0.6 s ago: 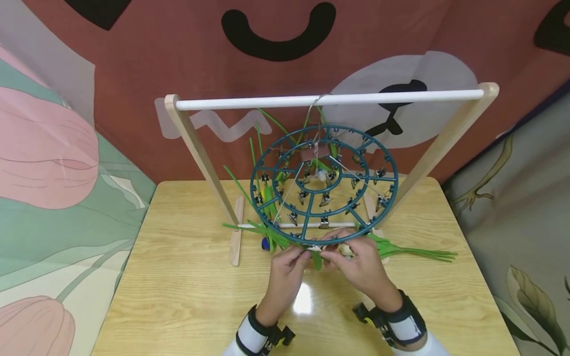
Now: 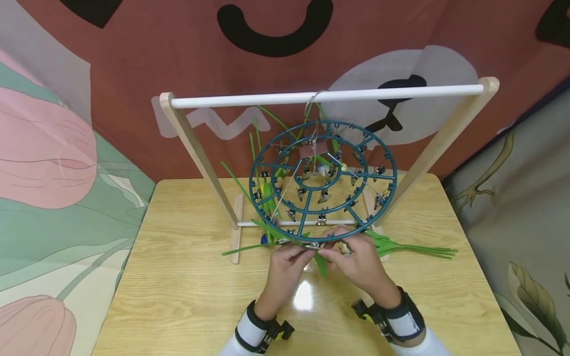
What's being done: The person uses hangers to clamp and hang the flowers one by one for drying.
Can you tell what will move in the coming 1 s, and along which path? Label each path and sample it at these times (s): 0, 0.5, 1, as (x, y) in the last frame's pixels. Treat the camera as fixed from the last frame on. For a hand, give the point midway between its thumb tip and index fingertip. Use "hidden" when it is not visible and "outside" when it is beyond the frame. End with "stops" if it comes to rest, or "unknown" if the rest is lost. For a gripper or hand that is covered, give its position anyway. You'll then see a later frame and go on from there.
pink tulip: (294, 243) (282, 239) (271, 231)
left hand: (318, 250) (303, 252) (285, 244)
right hand: (323, 248) (332, 261) (360, 263)

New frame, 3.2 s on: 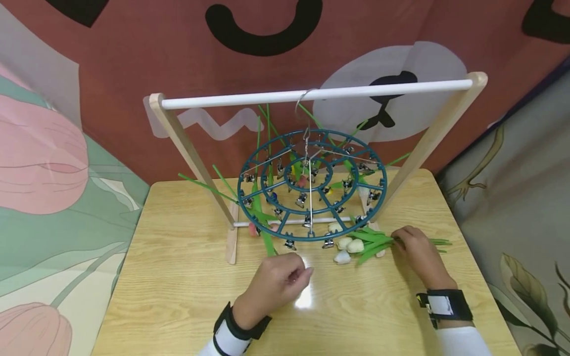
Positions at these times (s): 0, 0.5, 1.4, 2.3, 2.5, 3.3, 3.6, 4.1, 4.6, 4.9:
cream white tulip: (388, 241) (386, 237) (374, 239) (334, 260) (331, 261) (286, 244) (286, 241) stops
left hand: (308, 275) (357, 266) (352, 254) (339, 260) (335, 262) (306, 257) (305, 252) (304, 245) stops
right hand: (397, 241) (393, 240) (372, 243) unknown

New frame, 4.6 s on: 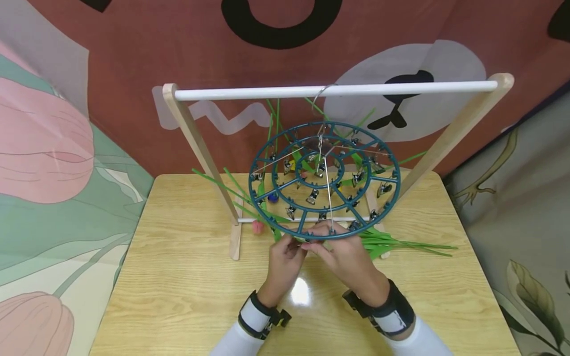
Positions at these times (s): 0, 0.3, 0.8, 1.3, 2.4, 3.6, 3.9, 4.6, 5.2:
cream white tulip: (289, 235) (289, 236) (289, 236) (280, 231) (255, 219) (259, 227) (266, 232) stops
left hand: (309, 242) (311, 242) (312, 241) (300, 235) (267, 222) (272, 243) (281, 261) (357, 253) (368, 238)
right hand: (305, 241) (305, 242) (304, 239) (326, 257) (364, 262) (433, 247) (433, 248) (439, 243) (428, 240)

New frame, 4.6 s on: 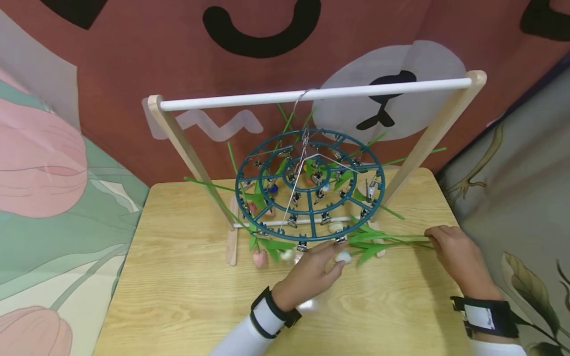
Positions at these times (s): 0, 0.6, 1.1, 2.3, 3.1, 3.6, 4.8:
cream white tulip: (390, 238) (381, 235) (370, 240) (325, 249) (292, 253) (297, 245) (297, 243)
left hand: (350, 253) (361, 237) (348, 243) (335, 246) (322, 250) (318, 245) (318, 242)
right hand: (432, 239) (419, 236) (410, 237) (376, 247) (299, 247) (313, 242) (312, 244)

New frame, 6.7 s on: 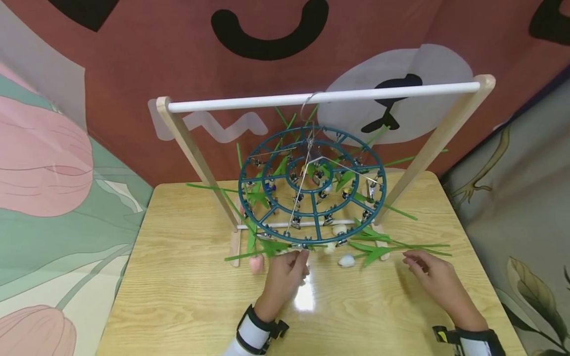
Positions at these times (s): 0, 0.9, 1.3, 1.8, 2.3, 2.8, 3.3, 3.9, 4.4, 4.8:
cream white tulip: (294, 247) (304, 255) stops
cream white tulip: (392, 243) (392, 243) (391, 242) (394, 241) (384, 242) (370, 244) (348, 246) (340, 247) (338, 245) (336, 243)
left hand: (311, 263) (357, 264) (366, 250) (371, 247) (370, 245) (364, 243) (357, 247) (353, 244) (350, 242) (348, 239)
right hand: (409, 257) (416, 251) (420, 251) (425, 246) (403, 245) (379, 261) (394, 252) (353, 233) (351, 236) (349, 244)

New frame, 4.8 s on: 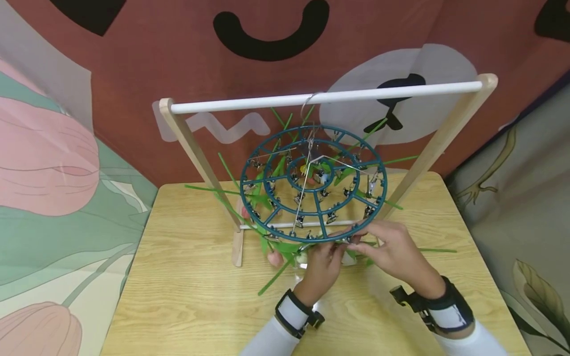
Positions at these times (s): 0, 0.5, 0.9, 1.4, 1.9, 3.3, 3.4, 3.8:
round teal clip hanger: (314, 183) (314, 183) (314, 183) (309, 181) (303, 179) (311, 182) stops
cream white tulip: (338, 243) (338, 243) (339, 244) (323, 246) (303, 244) (284, 238) (282, 237) (270, 228)
left hand: (350, 239) (352, 238) (352, 240) (337, 246) (318, 248) (300, 238) (298, 237) (285, 228)
right hand: (352, 244) (348, 244) (347, 241) (366, 245) (377, 245) (373, 214) (372, 217) (360, 225)

